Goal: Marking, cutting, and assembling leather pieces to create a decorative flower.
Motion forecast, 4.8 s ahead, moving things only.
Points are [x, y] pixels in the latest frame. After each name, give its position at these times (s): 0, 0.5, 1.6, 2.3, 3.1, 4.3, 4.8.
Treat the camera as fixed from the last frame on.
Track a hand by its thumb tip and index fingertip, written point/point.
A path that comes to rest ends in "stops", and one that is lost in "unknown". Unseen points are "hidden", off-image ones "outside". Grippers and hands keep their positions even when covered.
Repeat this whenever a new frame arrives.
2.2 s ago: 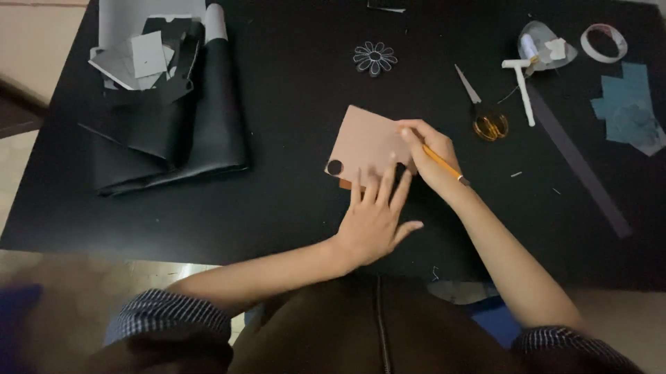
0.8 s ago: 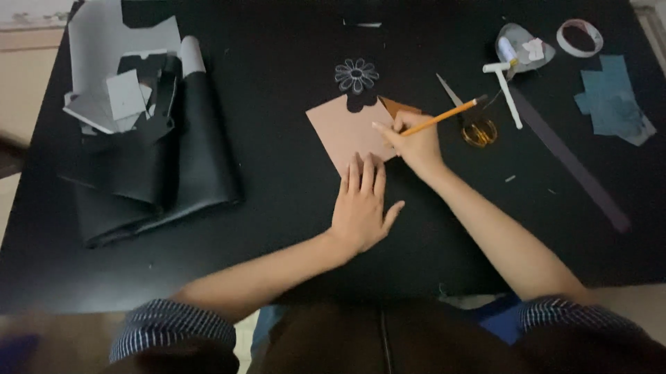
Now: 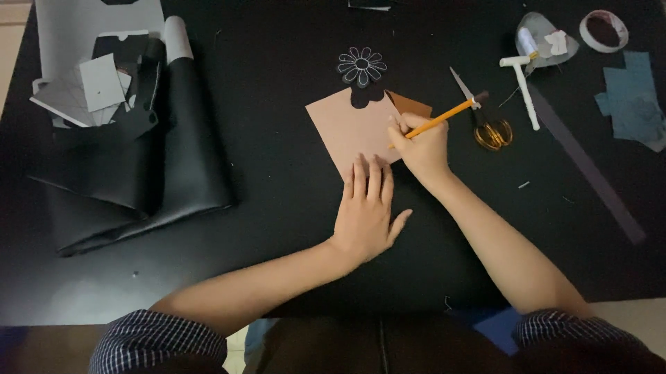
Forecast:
orange pencil: [439, 119] [434, 130] [434, 126] [439, 122] [429, 122] [433, 114] [456, 127]
right hand: [387, 119]/[403, 147] [383, 121]/[401, 146] [378, 126]/[398, 148] [381, 125]/[401, 151] [380, 131]/[401, 155] [400, 126]/[414, 149] [395, 117]/[406, 133]

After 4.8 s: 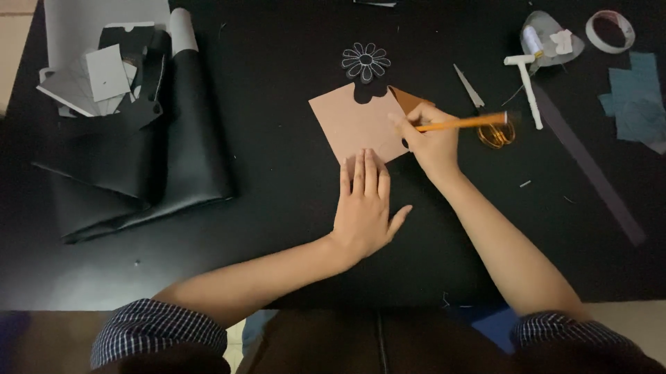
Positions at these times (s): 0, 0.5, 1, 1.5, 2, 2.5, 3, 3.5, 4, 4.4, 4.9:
tan leather sheet with round cutouts: [356, 123] [355, 123] [355, 123] [355, 123] [355, 123] [356, 123] [359, 124] [363, 124] [363, 128] [352, 120] [306, 80]
orange pencil: [458, 124] [447, 112] [443, 118] [437, 126] [440, 125] [436, 128] [505, 104] [472, 91] [457, 107] stops
orange-handled scissors: [483, 110] [483, 110] [483, 110] [483, 110] [483, 110] [483, 110] [483, 110] [483, 110] [483, 110] [489, 119] [561, 66]
left hand: [412, 209]/[382, 166] [411, 209]/[382, 165] [411, 208]/[382, 167] [412, 208]/[383, 168] [411, 208]/[382, 168] [412, 209]/[383, 168] [412, 208]/[383, 167] [411, 205]/[383, 161] [354, 154]/[312, 117] [313, 133]/[309, 121] [302, 104]/[288, 84]
right hand: [396, 112]/[407, 129] [403, 121]/[415, 144] [390, 117]/[409, 144] [384, 117]/[404, 142] [382, 117]/[404, 144] [378, 121]/[403, 144] [457, 79]/[450, 98] [449, 106]/[467, 133] [479, 100]/[490, 122] [493, 129]/[501, 124] [529, 83]/[520, 91]

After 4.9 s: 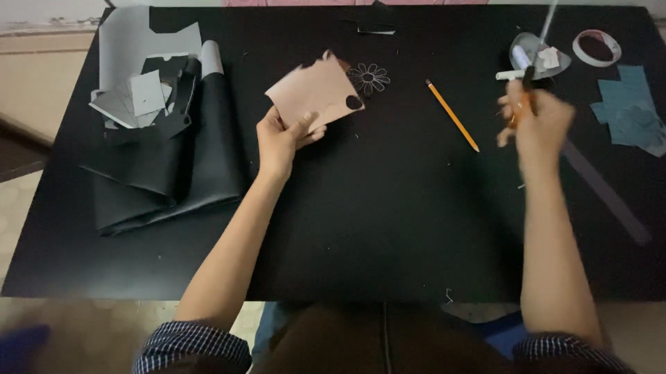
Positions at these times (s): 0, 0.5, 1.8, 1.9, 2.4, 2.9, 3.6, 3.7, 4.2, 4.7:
tan leather sheet with round cutouts: [314, 93] [299, 89] [325, 103] [325, 103] [325, 100] [296, 99] [317, 92] [318, 96] [324, 110] [329, 111]
orange-handled scissors: [531, 71] [385, 160] [386, 155] [386, 155] [385, 154] [379, 172] [374, 175] [373, 173] [366, 173] [367, 169]
left hand: [310, 113]/[299, 98] [301, 98]/[290, 96] [325, 110]/[313, 104] [324, 110]/[314, 105] [323, 110]/[312, 104] [301, 99]/[293, 100] [295, 95]/[306, 99] [299, 99]/[309, 102] [307, 97]/[314, 107] [310, 104]/[320, 108]
right hand: [510, 90]/[504, 98] [378, 173]/[387, 191] [379, 169]/[388, 189] [378, 170]/[388, 189] [378, 170]/[393, 190] [382, 179]/[395, 203] [379, 180]/[392, 212] [377, 179]/[390, 210] [369, 186]/[377, 207] [366, 189]/[380, 204]

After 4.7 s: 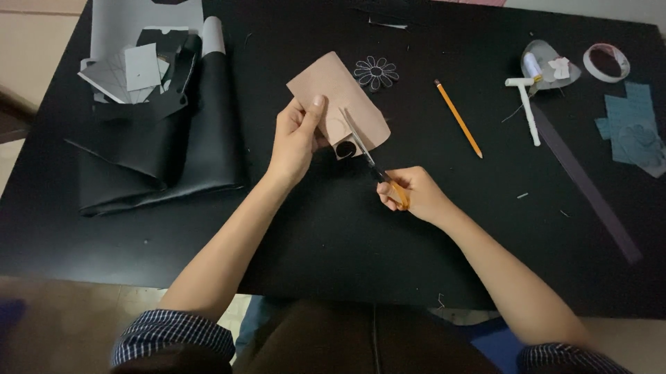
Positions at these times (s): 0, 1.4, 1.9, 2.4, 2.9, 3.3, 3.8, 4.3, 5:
tan leather sheet with round cutouts: [338, 102] [316, 101] [332, 116] [329, 113] [325, 113] [329, 106] [342, 84] stops
orange-handled scissors: [374, 166] [397, 161] [386, 165] [386, 161] [386, 163] [436, 125] [508, 106] [485, 108] [417, 143]
small square leather piece: hidden [351, 81] [369, 104] [368, 99] [366, 101] [395, 163] [395, 163] [400, 181] [349, 113]
left hand: [319, 93]/[329, 98] [328, 94]/[320, 107] [347, 118]/[336, 111] [346, 119]/[334, 105] [348, 111]/[326, 103] [335, 123]/[321, 107] [360, 146]/[365, 121] [401, 184]/[396, 180] [343, 116]/[343, 122]
right hand: [369, 186]/[381, 202] [390, 180]/[404, 194] [378, 182]/[391, 195] [377, 179]/[392, 194] [378, 181]/[393, 196] [423, 140]/[415, 152] [484, 111]/[458, 125] [462, 115]/[439, 129] [392, 169]/[395, 166]

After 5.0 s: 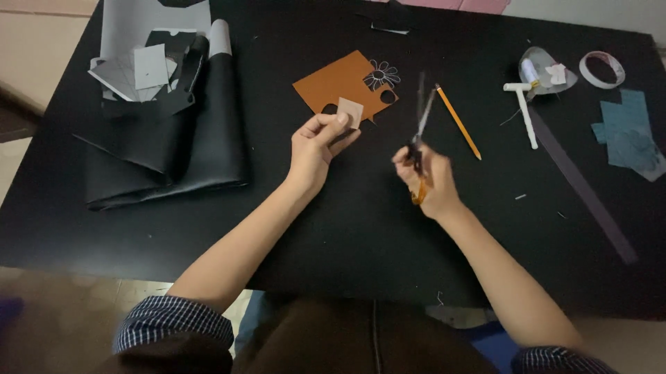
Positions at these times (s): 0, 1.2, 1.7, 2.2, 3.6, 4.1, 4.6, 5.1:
orange-handled scissors: [415, 143] [383, 158] [383, 158] [387, 157] [387, 156] [386, 156] stops
small square leather piece: [350, 113] [369, 121] [369, 122] [373, 129] [369, 120] [367, 119] [363, 118] [361, 118]
left hand: [344, 116]/[344, 122] [358, 130]/[362, 131] [365, 132]/[367, 134] [371, 141]/[372, 142] [364, 133]/[368, 133] [362, 130]/[364, 132] [358, 126]/[359, 128] [355, 124]/[355, 124]
right hand: [391, 168]/[395, 166] [368, 182]/[377, 194] [370, 177]/[380, 193] [374, 172]/[377, 190] [375, 173]/[385, 194] [373, 174]/[385, 195] stops

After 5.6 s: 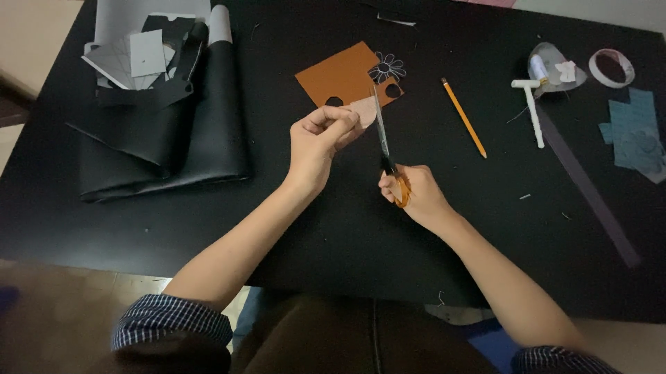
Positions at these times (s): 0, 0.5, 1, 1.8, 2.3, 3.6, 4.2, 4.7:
left hand: [357, 118]/[356, 115] [354, 113]/[354, 110] [350, 109]/[350, 109] [353, 109]/[360, 111] [363, 115]/[362, 115] [366, 126]/[352, 96] [362, 122]/[347, 93] [359, 118]/[340, 88]

